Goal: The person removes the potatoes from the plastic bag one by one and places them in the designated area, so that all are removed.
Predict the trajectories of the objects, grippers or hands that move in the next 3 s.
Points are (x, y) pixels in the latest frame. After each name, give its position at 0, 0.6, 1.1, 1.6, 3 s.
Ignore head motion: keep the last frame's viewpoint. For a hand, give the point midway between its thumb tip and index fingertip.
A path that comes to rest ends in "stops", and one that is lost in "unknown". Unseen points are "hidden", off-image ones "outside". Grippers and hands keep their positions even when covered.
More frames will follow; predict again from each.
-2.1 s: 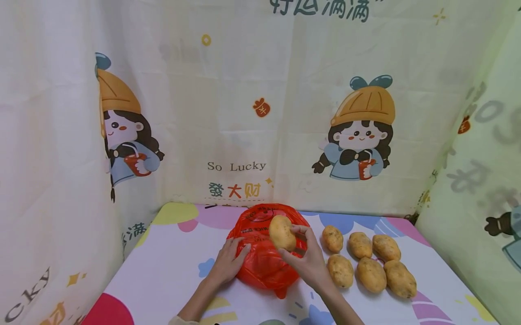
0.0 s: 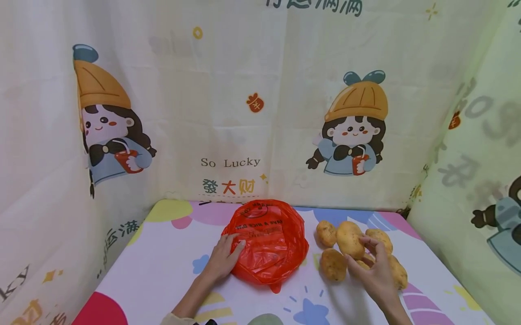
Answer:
yellow-brown potato: (350, 239) (375, 243) (403, 250) (419, 258) (419, 273)
right hand: (356, 250) (382, 252) (409, 261) (426, 266) (426, 277)

